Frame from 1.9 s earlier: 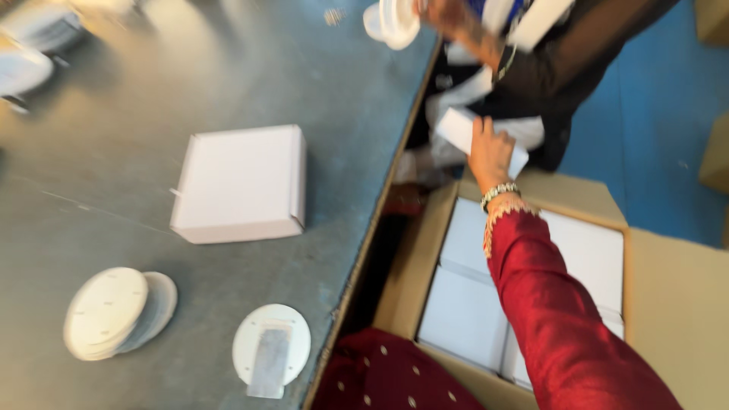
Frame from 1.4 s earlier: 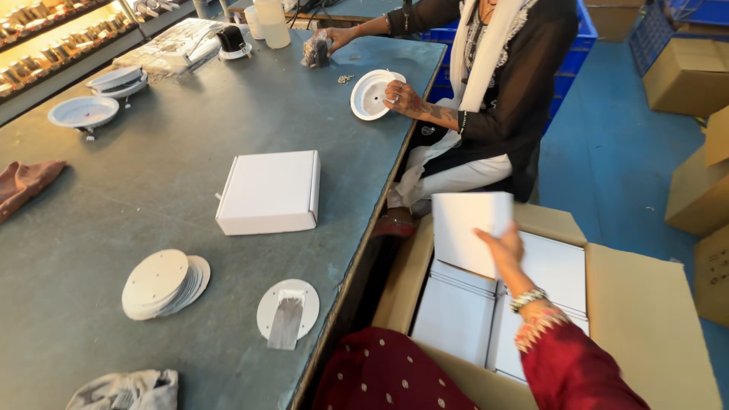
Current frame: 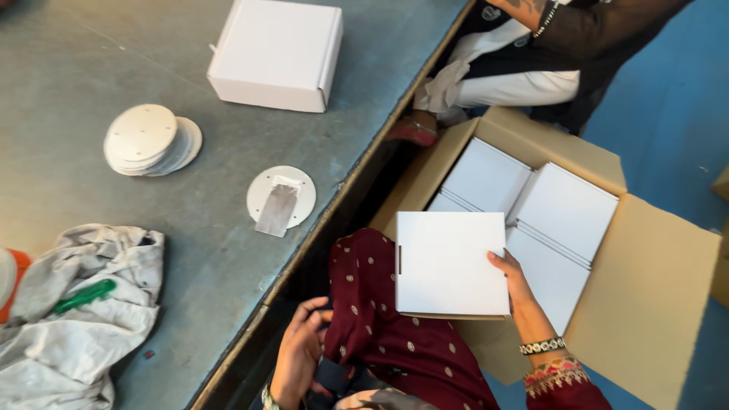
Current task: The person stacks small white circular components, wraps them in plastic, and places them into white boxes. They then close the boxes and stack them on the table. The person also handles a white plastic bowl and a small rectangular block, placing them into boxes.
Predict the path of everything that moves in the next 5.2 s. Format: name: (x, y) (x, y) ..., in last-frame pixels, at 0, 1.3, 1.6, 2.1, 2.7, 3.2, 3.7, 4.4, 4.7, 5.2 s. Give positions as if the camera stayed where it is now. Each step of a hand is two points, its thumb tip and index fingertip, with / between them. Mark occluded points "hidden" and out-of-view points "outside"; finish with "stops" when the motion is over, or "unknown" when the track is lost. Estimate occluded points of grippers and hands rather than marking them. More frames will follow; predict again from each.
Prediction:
white cardboard box with hinged lid: (451, 264) (444, 259) (437, 267) (415, 279) (394, 300) (381, 311) (379, 305) (372, 309) (374, 314) (396, 337)
left hand: (324, 320)/(321, 309) (337, 306)/(340, 284) (403, 341)/(406, 315) (369, 282)/(346, 253) (385, 337)/(373, 284) (378, 340)/(372, 274) (330, 333)/(314, 297) (368, 353)/(363, 306) (376, 365)/(371, 317) (380, 358)/(373, 321)
right hand: (487, 251)/(480, 244) (482, 246)/(487, 231) (477, 250)/(463, 253) (468, 264)/(456, 236) outside (417, 329)/(411, 273) (420, 297)/(413, 260) (428, 295)/(419, 259) (494, 243)/(521, 228) (427, 322)/(420, 265)

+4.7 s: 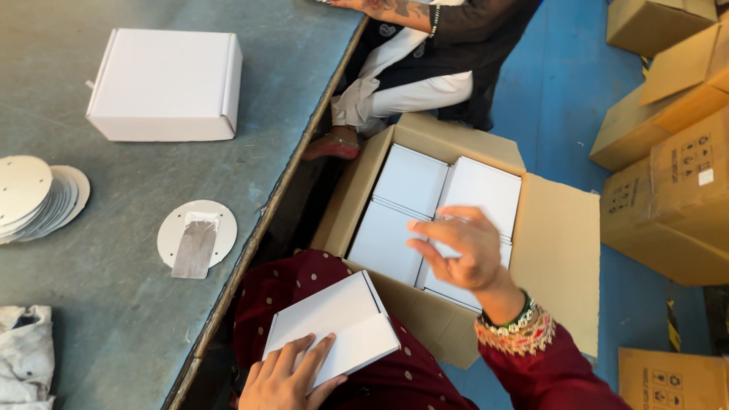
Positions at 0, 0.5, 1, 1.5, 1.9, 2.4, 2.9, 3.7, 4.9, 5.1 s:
white cardboard box with hinged lid: (333, 333) (358, 353) (360, 354) (329, 337) (353, 349) (328, 344) (338, 328) (347, 348) (336, 298) (347, 295)
round white LED light: hidden (363, 380) (343, 367) (332, 356) (342, 362) (335, 364) (341, 355) (338, 362) (335, 355) (346, 347)
clear plastic bag: hidden hidden (343, 367) (332, 354) (345, 364) (338, 361) (341, 353) (339, 362) (344, 359) (352, 350)
thin white disc with holes: (197, 235) (197, 235) (197, 235) (197, 235) (197, 235) (231, 227) (184, 205) (36, 180) (39, 201) (39, 201)
flat rectangular metal scraper: (195, 248) (195, 248) (195, 248) (195, 248) (195, 248) (228, 233) (180, 211) (32, 189) (41, 210) (41, 210)
left hand: (343, 386)/(330, 336) (346, 377)/(333, 341) (321, 356)/(318, 311) (216, 374)/(220, 353) (177, 363)/(166, 344) (265, 237)/(201, 201) (224, 210)/(153, 177) (87, 178)/outside (360, 394)/(349, 341) (365, 379)/(352, 330)
right hand: (434, 237)/(454, 218) (386, 328)/(370, 272) (356, 321)/(350, 282) (373, 281)/(370, 278) (383, 278)/(373, 267) (373, 287)/(368, 286) (379, 273)/(376, 277) (382, 286)/(376, 281) (369, 229)/(357, 232) (386, 237)/(374, 236)

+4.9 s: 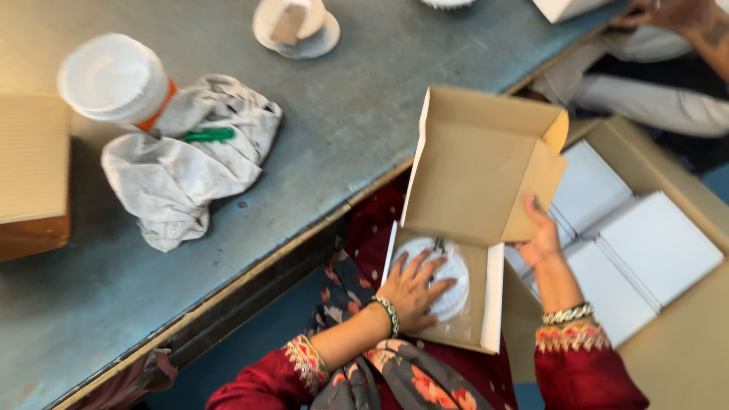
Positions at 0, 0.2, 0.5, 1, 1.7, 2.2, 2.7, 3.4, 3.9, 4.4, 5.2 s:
white cardboard box with hinged lid: (467, 233) (477, 237) (464, 237) (436, 233) (457, 238) stops
round white LED light: (433, 279) (445, 278) (452, 273) (440, 281) (500, 228) (464, 282) (449, 258) (450, 265) (445, 242) (444, 236) (467, 276)
clear plastic bag: (439, 287) (447, 286) (444, 279) (420, 271) (493, 224) (453, 270) (441, 263) (457, 275) (453, 250) (431, 234) (464, 260)
left hand: (434, 322)/(453, 276) (444, 315)/(457, 270) (443, 302)/(440, 288) (397, 258)/(403, 260) (423, 317)/(423, 305) (427, 269)/(418, 238) (452, 287)/(445, 252) (457, 266)/(448, 259) (420, 229)/(419, 232) (442, 260)/(437, 238) (466, 285)/(464, 259)
right hand: (530, 196)/(511, 194) (541, 214)/(524, 208) (524, 255)/(542, 256) (481, 265)/(472, 248) (514, 205)/(501, 204) (453, 245)/(448, 237) (452, 283)/(458, 261) (478, 254)/(470, 266) (499, 254)/(488, 253) (462, 254)/(460, 252) (492, 229)/(485, 231)

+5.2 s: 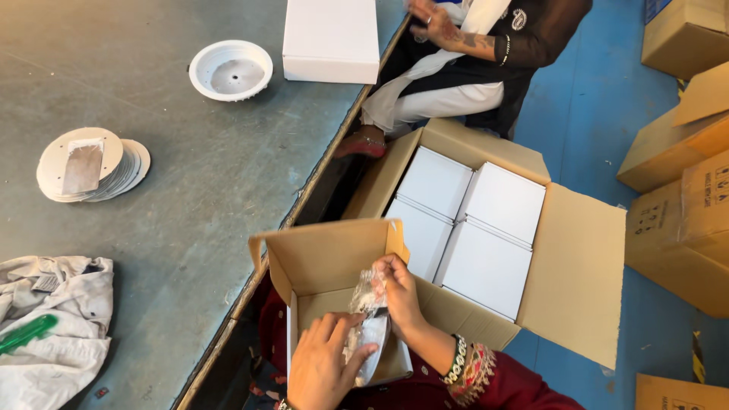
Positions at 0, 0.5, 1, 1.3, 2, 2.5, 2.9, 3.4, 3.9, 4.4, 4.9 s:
white cardboard box with hinged lid: (336, 296) (336, 296) (336, 296) (336, 296) (336, 296) (336, 296) (336, 296) (355, 317) (347, 315) (343, 320) (328, 307)
round white LED light: (368, 339) (348, 340) (372, 356) (365, 344) (355, 326) (365, 336) (369, 333) (369, 102) outside hidden hidden
clear plastic bag: (367, 313) (345, 325) (364, 329) (356, 326) (359, 309) (360, 322) (368, 323) (375, 323) (369, 319) (353, 312) (341, 308)
left hand: (375, 344)/(361, 320) (328, 344)/(324, 339) (343, 345)/(332, 334) (357, 355)/(353, 340) (392, 356)/(388, 353) (408, 374)/(408, 360) (365, 371)/(361, 339) (342, 346)/(356, 322) (355, 342)/(351, 329) (340, 305)/(328, 288) (294, 340)/(278, 315)
right hand: (380, 266)/(375, 270) (367, 307)/(358, 292) (381, 286)/(375, 297) (363, 305)/(356, 291) (386, 327)/(371, 308) (380, 319)/(376, 303) (394, 324)/(393, 303) (405, 110)/(392, 119) (341, 65)/(328, 61) (391, 299)/(369, 252) (394, 277)/(381, 240)

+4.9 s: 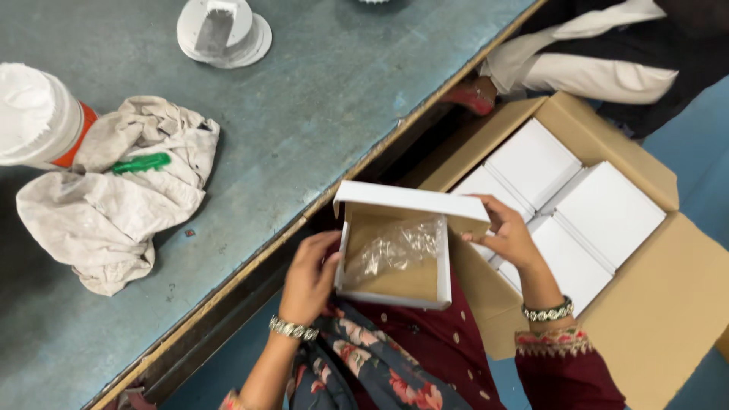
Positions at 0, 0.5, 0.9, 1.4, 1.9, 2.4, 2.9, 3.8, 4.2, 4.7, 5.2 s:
white cardboard box with hinged lid: (399, 243) (373, 247) (312, 300) (305, 342) (325, 315) (330, 293) (341, 298) (327, 283) (331, 278) (345, 263) (364, 264)
clear plastic bag: (395, 251) (377, 301) (348, 300) (340, 332) hidden hidden hidden hidden hidden hidden hidden
flat rectangular metal scraper: (214, 32) (214, 32) (214, 32) (214, 32) (214, 32) (214, 32) (214, 32) (189, 12) outside outside outside
left hand: (342, 262)/(335, 234) (379, 308)/(328, 256) (330, 322)/(293, 270) (322, 360)/(304, 329) (347, 292)/(341, 268) (347, 299)/(340, 271) (231, 294)/(234, 253) outside outside outside outside
right hand: (458, 242)/(459, 201) (435, 266)/(431, 224) (399, 262)/(395, 231) (398, 319)/(397, 272) (397, 300)/(384, 257) (418, 285)/(390, 273) (446, 286)/(404, 277) (381, 289)/(381, 284) (383, 281)/(384, 278) (380, 288)/(388, 281) (388, 285)/(384, 278)

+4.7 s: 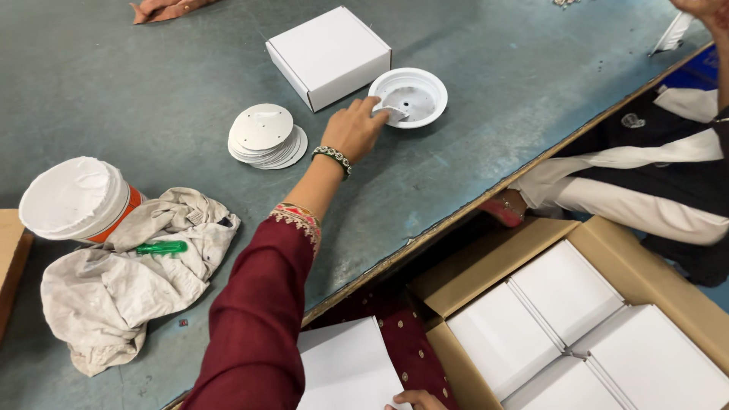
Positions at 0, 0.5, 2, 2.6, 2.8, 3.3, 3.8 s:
white cardboard box with hinged lid: (347, 367) (366, 372) (346, 367) (346, 369) (356, 364) (348, 371) (362, 360)
flat rectangular metal scraper: (391, 113) (405, 104) (278, 245) stops
white bowl-shaped light housing: (408, 98) (413, 101) (284, 226) stops
dirty white rag: (134, 273) (134, 273) (45, 360) outside stops
white paste tub with orange label: (82, 203) (82, 203) (82, 203) (89, 209) (101, 189) (61, 186) (61, 186)
left hand: (378, 129)/(385, 113) (422, 124)/(420, 124) (126, 307)/(100, 290) (179, 231)/(170, 213) (185, 210)/(162, 190) (274, 214)/(272, 204) (261, 199)/(264, 194)
right hand: (386, 394)/(395, 387) (393, 393)/(389, 385) (424, 404)/(390, 368) (423, 402)/(390, 370) (421, 402)/(402, 367) outside/(388, 378) (431, 405)/(398, 369)

